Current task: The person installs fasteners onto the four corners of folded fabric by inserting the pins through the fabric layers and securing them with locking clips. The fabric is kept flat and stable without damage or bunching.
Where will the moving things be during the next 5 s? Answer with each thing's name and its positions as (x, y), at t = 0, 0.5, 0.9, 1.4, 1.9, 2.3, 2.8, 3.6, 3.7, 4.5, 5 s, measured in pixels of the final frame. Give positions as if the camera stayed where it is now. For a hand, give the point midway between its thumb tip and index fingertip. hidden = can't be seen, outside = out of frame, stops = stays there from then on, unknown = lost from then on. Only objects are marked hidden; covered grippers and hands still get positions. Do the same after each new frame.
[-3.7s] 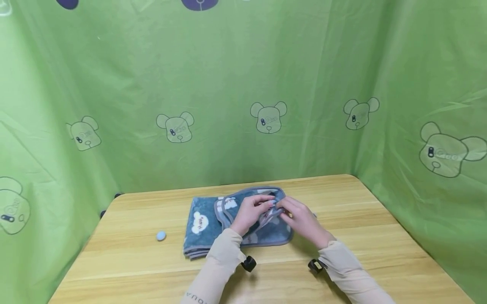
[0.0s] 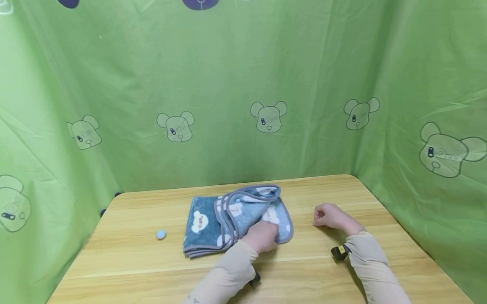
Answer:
small fastener pin: (315, 225) (311, 223) (308, 222) (289, 219) (279, 222) (277, 219) hidden hidden hidden hidden hidden
left hand: (284, 239) (284, 235) (281, 225) (274, 216) (275, 217) (279, 216) (280, 217) (282, 220) (281, 220) (223, 216) (182, 228)
right hand: (326, 221) (325, 222) (318, 219) (299, 218) (289, 220) (287, 219) (286, 209) (289, 214) stops

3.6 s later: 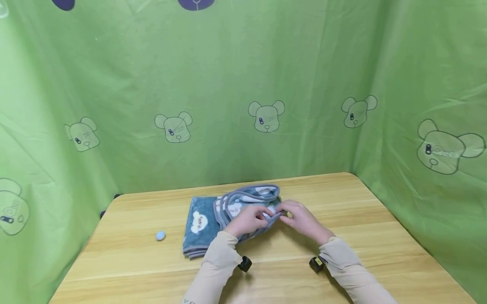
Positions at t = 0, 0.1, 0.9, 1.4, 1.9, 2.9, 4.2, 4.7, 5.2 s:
round light-blue locking clip: (161, 236) (161, 236) (161, 236) (161, 235) (161, 234) (186, 214) (263, 200) (270, 201) (272, 202)
left hand: (281, 219) (280, 219) (222, 216) (181, 228) (177, 231) (202, 212) (275, 196) (281, 197) (283, 198)

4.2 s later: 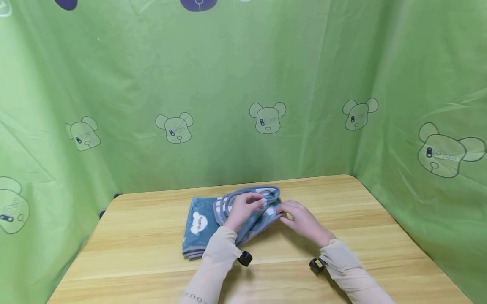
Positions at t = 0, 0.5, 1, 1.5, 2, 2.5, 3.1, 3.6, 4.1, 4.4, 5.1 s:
round light-blue locking clip: (263, 201) (270, 202) (272, 203) (273, 205) (274, 208) hidden hidden hidden (281, 231) (280, 230) hidden
left hand: (276, 198) (282, 199) (284, 199) (284, 201) (286, 204) (278, 201) (226, 188) (202, 201) (203, 213) (204, 216) (204, 218)
right hand: (289, 214) (288, 214) (288, 215) (288, 214) (288, 214) (288, 215) (290, 222) (296, 229) (301, 238) (303, 235) (246, 190)

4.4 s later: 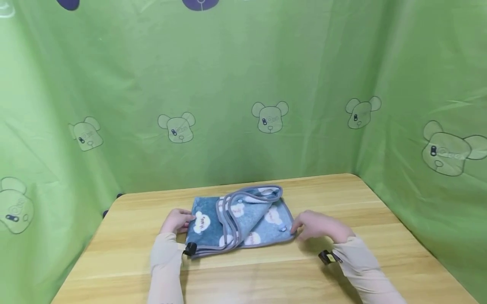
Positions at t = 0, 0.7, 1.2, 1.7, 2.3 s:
right hand: (306, 235) (248, 189) (236, 197) (240, 204) (254, 198)

